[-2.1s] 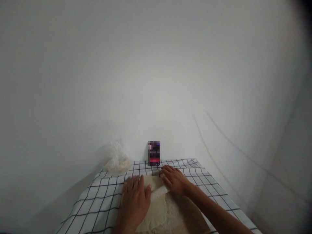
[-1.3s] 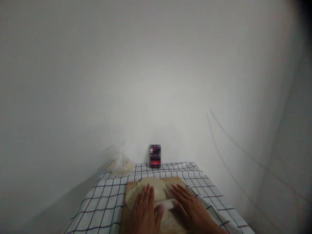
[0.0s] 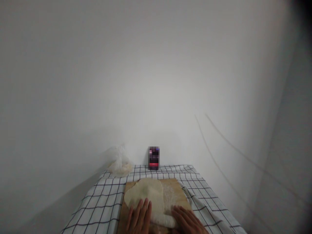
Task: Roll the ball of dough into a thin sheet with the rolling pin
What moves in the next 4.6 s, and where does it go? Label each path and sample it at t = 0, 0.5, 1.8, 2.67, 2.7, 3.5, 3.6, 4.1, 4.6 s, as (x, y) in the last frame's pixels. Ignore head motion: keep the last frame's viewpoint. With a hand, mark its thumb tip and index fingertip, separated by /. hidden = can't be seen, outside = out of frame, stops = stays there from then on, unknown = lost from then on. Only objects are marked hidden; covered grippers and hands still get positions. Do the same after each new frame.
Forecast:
wooden rolling pin: (161, 220) (159, 217) (159, 196) (158, 191) (158, 191) (163, 205) (162, 201) (157, 190) (162, 197)
left hand: (152, 224)/(153, 204) (153, 226)/(152, 206) (153, 197)/(151, 183) (151, 187)/(148, 179) (152, 187)/(148, 179) (160, 219)/(160, 195) (159, 212)/(158, 192) (151, 191)/(148, 181) (159, 203)/(155, 186)
right hand: (173, 230)/(170, 213) (175, 217)/(169, 210) (168, 188)/(164, 187) (160, 175)/(158, 173) (161, 175)/(158, 173) (173, 206)/(170, 191) (170, 195)/(167, 184) (158, 173)/(155, 169) (171, 186)/(167, 182)

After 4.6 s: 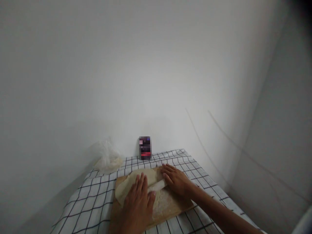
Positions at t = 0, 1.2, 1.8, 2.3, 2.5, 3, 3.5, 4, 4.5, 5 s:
wooden rolling pin: (155, 187) (153, 181) (162, 199) (149, 180) (149, 180) (160, 194) (162, 192) (146, 160) (144, 160) (147, 157)
flat sheet of dough: (138, 189) (141, 191) (139, 190) (142, 191) (141, 190) (140, 189) (139, 192) (144, 193) (142, 193) (141, 191)
left hand: (151, 194)/(147, 178) (148, 180)/(142, 169) (158, 216)/(155, 193) (139, 179)/(142, 171) (140, 179)/(142, 173) (157, 209)/(156, 188) (139, 210)/(139, 199) (136, 178)/(139, 178) (138, 178)/(142, 177) (132, 170)/(130, 165)
right hand: (163, 175)/(159, 171) (158, 165)/(155, 166) (175, 209)/(170, 187) (154, 163)/(154, 167) (155, 163)/(154, 167) (169, 196)/(165, 181) (181, 194)/(178, 189) (153, 171)/(154, 171) (155, 173)/(151, 172) (151, 170)/(149, 170)

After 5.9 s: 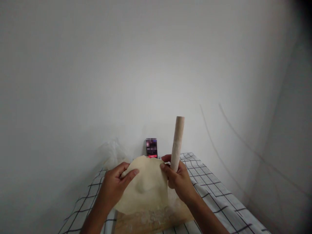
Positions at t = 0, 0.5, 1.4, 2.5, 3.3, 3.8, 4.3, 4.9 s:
wooden rolling pin: (176, 151) (156, 159) (158, 172) (153, 188) (152, 186) (156, 190) (159, 197) (155, 187)
flat sheet of dough: (145, 186) (146, 199) (144, 200) (147, 198) (147, 197) stops
left hand: (137, 169)/(134, 174) (140, 176)/(142, 173) (126, 170)/(132, 171) (143, 183)/(143, 173) (144, 184)/(144, 175) (148, 187)/(146, 175) (151, 197)/(149, 181) (145, 184)/(144, 174)
right hand: (161, 164)/(161, 162) (165, 176)/(163, 176) (164, 167)/(170, 181) (161, 174)/(156, 171) (157, 169)/(156, 171) (165, 176)/(160, 173) (168, 189)/(165, 180) (161, 171)/(157, 168)

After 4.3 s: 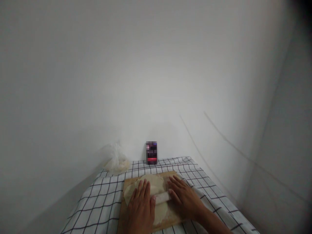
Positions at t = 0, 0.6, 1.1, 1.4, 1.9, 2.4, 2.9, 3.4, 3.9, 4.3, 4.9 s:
wooden rolling pin: (160, 198) (156, 189) (161, 204) (159, 198) (156, 189) (158, 205) (157, 202) (161, 199) (159, 197) (159, 195) (158, 190)
left hand: (153, 199)/(150, 183) (147, 186)/(146, 176) (151, 207)/(154, 190) (152, 200)/(152, 184) (149, 182)/(147, 173) (151, 206)/(151, 188) (150, 206)/(149, 188) (156, 200)/(150, 185) (155, 195)/(149, 182) (153, 191)/(151, 181) (151, 183)/(148, 175)
right hand: (169, 191)/(165, 182) (161, 173)/(158, 170) (173, 205)/(168, 191) (167, 190)/(163, 180) (161, 175)/(158, 172) (169, 207)/(166, 191) (167, 204)/(166, 188) (167, 195)/(164, 186) (166, 191)/(164, 187) (166, 184)/(168, 189) (165, 178)/(162, 176)

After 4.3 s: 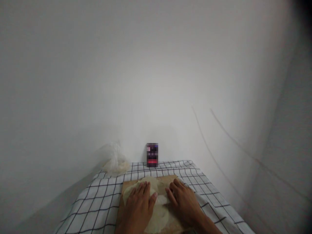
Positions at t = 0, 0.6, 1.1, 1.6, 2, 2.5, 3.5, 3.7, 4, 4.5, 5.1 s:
wooden rolling pin: (160, 200) (158, 195) (160, 213) (156, 192) (159, 197) (162, 209) (151, 185) (152, 185) (154, 189) (158, 194) (156, 189)
left hand: (153, 196)/(151, 185) (151, 187)/(148, 178) (156, 221)/(154, 196) (150, 186)/(147, 178) (153, 193)/(150, 181) (156, 220)/(154, 200) (146, 194)/(144, 185) (146, 192)/(143, 185) (150, 195)/(145, 183) (153, 204)/(152, 188) (150, 192)/(147, 180)
right hand: (167, 188)/(169, 194) (166, 182)/(163, 180) (172, 217)/(168, 197) (161, 172)/(161, 174) (167, 185)/(164, 183) (171, 215)/(172, 211) (153, 168)/(156, 174) (154, 167)/(154, 172) (160, 172)/(159, 177) (166, 179)/(163, 182) (161, 172)/(160, 178)

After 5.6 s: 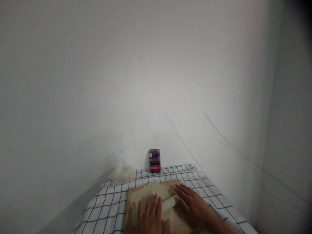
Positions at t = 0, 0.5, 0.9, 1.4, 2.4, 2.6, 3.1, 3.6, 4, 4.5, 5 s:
wooden rolling pin: (167, 205) (159, 193) (162, 198) (166, 205) (166, 203) (170, 213) (162, 197) (164, 197) (172, 217) (163, 206) (155, 196)
left hand: (163, 219)/(161, 199) (152, 192)/(148, 185) (158, 198)/(152, 187) (161, 215)/(158, 196) (162, 209)/(160, 192) (164, 230)/(165, 208) (158, 196)/(156, 186) (159, 197)/(155, 185) outside/(165, 207) (154, 214)/(154, 198) (146, 193)/(145, 185)
right hand: (177, 199)/(173, 189) (160, 174)/(162, 181) (169, 185)/(167, 184) (175, 200)/(173, 191) (174, 197)/(171, 191) (183, 222)/(176, 204) (165, 181)/(163, 177) (168, 184)/(165, 183) (183, 226)/(177, 213) (170, 186)/(176, 197) (160, 176)/(158, 179)

